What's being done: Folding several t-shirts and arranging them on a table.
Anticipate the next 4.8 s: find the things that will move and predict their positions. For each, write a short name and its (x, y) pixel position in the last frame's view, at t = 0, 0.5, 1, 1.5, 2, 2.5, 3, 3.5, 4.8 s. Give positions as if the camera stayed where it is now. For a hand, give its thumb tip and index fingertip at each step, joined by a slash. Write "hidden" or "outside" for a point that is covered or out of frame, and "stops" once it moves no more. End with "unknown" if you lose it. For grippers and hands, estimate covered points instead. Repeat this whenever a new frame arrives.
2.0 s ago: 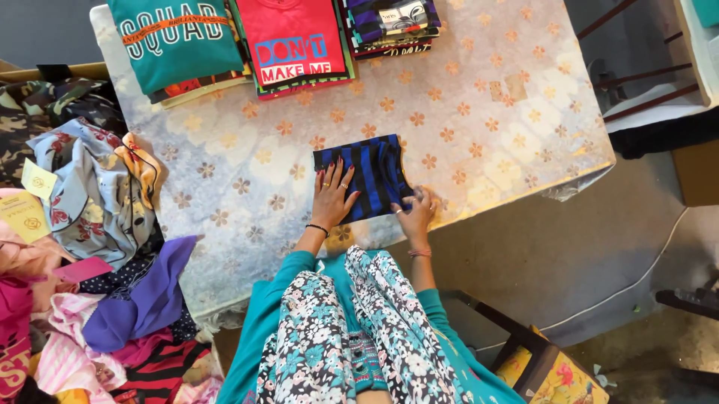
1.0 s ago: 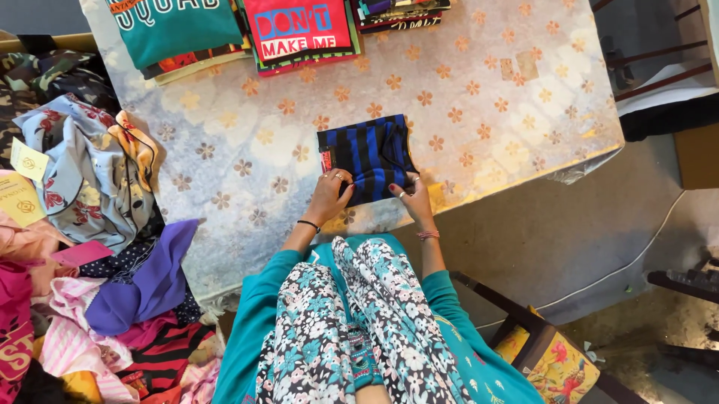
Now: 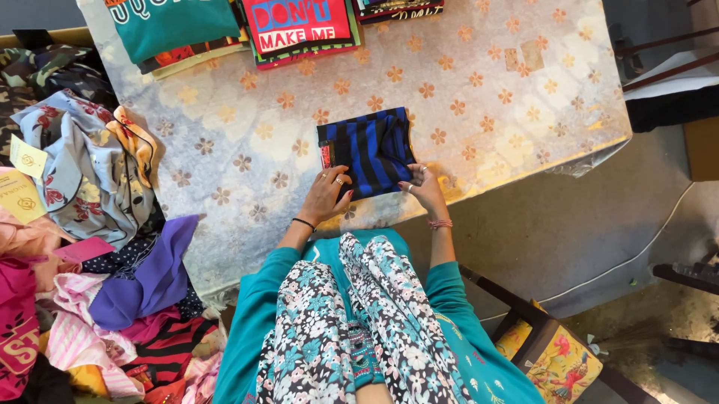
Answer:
blue and black striped t-shirt: (366, 154) (365, 155) (367, 159) (371, 171) (368, 165) (364, 162) (369, 164) (363, 163) (386, 157)
left hand: (348, 191)/(347, 181) (349, 183)/(356, 168) (355, 164)/(347, 135) (335, 143)/(330, 134) (358, 155)/(356, 142) (379, 170)/(376, 140) (386, 181)/(387, 149) (401, 206)/(401, 175) (390, 189)/(395, 176)
right hand: (402, 179)/(406, 168) (403, 174)/(409, 167) (390, 166)/(405, 141) (368, 166)/(379, 140) (392, 155)/(403, 147) (400, 146)/(406, 148) (364, 158)/(373, 129) (383, 133)/(384, 111) (421, 129)/(417, 119)

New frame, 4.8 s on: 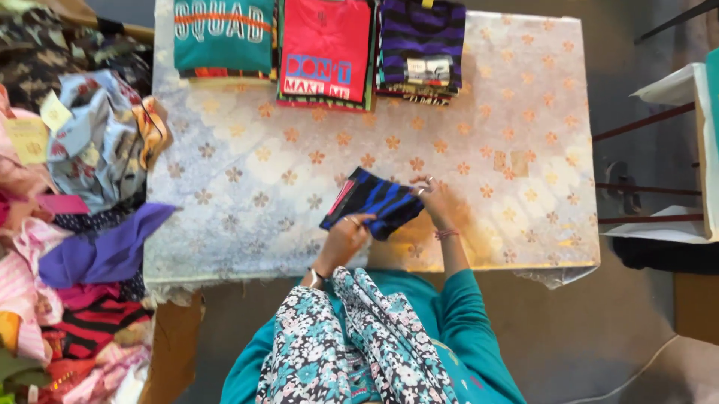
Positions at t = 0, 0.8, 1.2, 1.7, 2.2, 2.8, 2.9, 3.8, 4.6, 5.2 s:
blue and black striped t-shirt: (374, 204) (389, 216) (377, 199) (375, 210) (369, 208) (358, 184) (356, 183) (355, 191) stops
left hand: (368, 230)/(375, 219) (338, 201)/(349, 201) (330, 169)/(338, 173) (344, 225)/(333, 214) (345, 184)/(333, 179) (331, 217)/(317, 211) (330, 218)/(319, 213) (325, 231)/(319, 231) (327, 235)/(318, 235) (326, 224)/(310, 213)
right hand: (413, 191)/(412, 182) (434, 206)/(427, 201) (400, 163)/(397, 164) (416, 191)/(411, 186) (411, 182)/(406, 178) (396, 197)/(398, 195) (385, 206)/(396, 201) (392, 223)/(400, 225) stops

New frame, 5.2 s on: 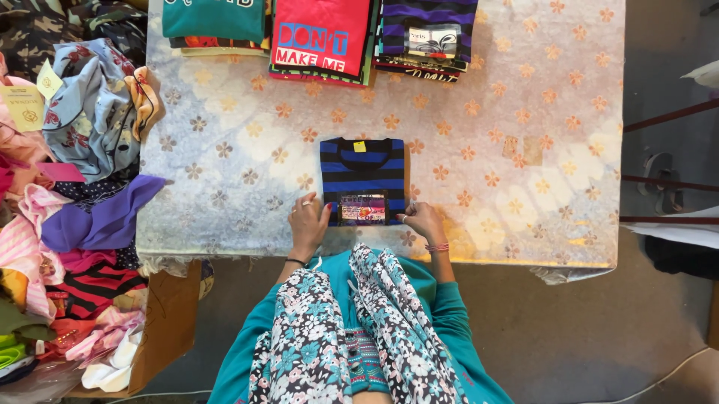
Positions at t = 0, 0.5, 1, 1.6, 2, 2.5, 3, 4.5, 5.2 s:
left hand: (329, 206)/(314, 195) (380, 212)/(378, 182) (379, 214)/(377, 185) (378, 214)/(377, 185) (379, 215)/(377, 186) (377, 212)/(374, 182) (331, 150)/(328, 140) (335, 180)/(320, 173) (332, 180)/(320, 177)
right hand: (399, 216)/(409, 219) (407, 163)/(404, 167) (409, 156)/(406, 154) (405, 147)/(406, 146) (403, 166)/(405, 161) (402, 165)/(411, 158) (399, 170)/(405, 165) (394, 179)/(410, 169) (397, 180)/(409, 173)

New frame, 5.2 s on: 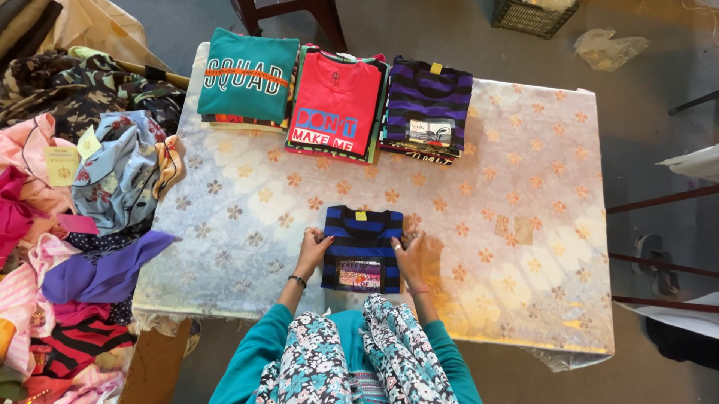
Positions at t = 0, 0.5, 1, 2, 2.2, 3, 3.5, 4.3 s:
blue and black striped t-shirt: (362, 249) (364, 237) (445, 123) (442, 78) (434, 83) stops
magenta t-shirt with yellow print: (81, 312) (81, 312) (81, 312) (81, 312) (81, 312) (81, 312) (81, 312) (75, 231)
left hand: (332, 236)/(321, 233) (336, 241)/(338, 220) (393, 160)/(401, 136) (407, 111)/(399, 90) (399, 131)/(387, 114) (343, 241)/(346, 221) (284, 244)/(277, 226) (171, 223)/(163, 218)
right hand: (394, 237)/(406, 232) (391, 249)/(391, 226) (461, 178)/(468, 155) (468, 119)/(481, 109) (465, 139)/(475, 131) (403, 220)/(409, 204) (403, 225)/(412, 208) (393, 230)/(403, 214)

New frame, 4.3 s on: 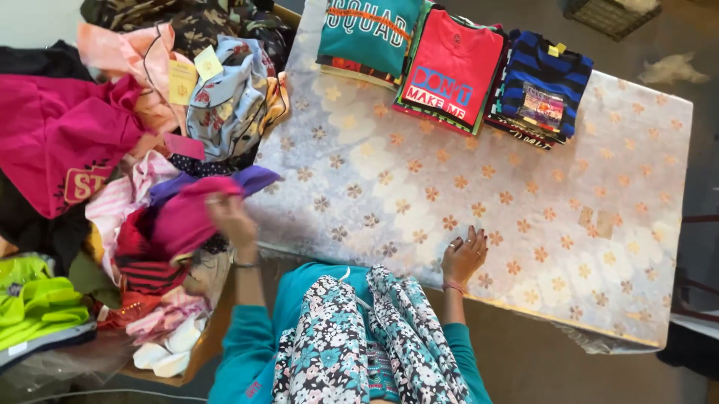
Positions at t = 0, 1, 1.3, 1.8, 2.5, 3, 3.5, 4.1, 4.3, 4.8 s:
magenta t-shirt with yellow print: (191, 217) (435, 199) (404, 194) (365, 204) (436, 153) (429, 158) (415, 173) (369, 216) (373, 214) (370, 223)
left hand: (239, 197)/(231, 189) (353, 205)/(350, 186) (373, 210)/(370, 197) (317, 182)/(328, 180) (397, 317)/(407, 301) (396, 201)/(405, 205) (349, 140)/(351, 137) (261, 227)/(255, 215) (274, 206)/(260, 190) (317, 178)/(317, 175)
right hand: (459, 238)/(473, 225) (483, 239)/(501, 246) (412, 231)/(419, 219) (395, 252)/(396, 241) (503, 226)/(499, 219) (453, 244)/(450, 243) (467, 284)/(460, 276) (443, 314)/(440, 322) (457, 298)/(465, 307) (451, 195)/(451, 187)

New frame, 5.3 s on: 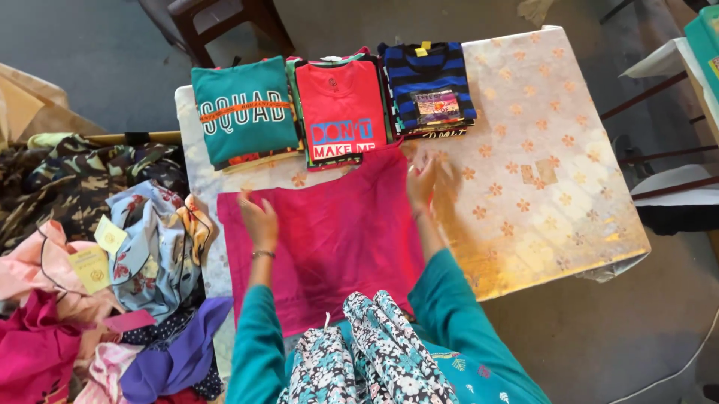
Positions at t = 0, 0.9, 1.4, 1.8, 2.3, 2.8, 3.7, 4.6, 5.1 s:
magenta t-shirt with yellow print: (326, 245) (337, 228) (335, 230) (338, 240) (335, 242) (329, 226) (335, 220) (340, 241) (334, 240)
left hand: (264, 198)/(248, 189) (326, 267)/(314, 243) (254, 306)/(222, 306) (242, 324)/(240, 329) (241, 333)/(229, 331) (231, 263)/(230, 257) (244, 279)/(235, 284) (279, 250)/(264, 232) (256, 214)/(249, 200)
right hand: (414, 159)/(429, 149) (381, 256)/(382, 233) (440, 269)/(461, 258) (450, 283)/(451, 283) (454, 290)/(457, 284) (443, 218)/(440, 212) (450, 234)/(455, 236) (412, 232)/(420, 213) (389, 157)/(400, 140)

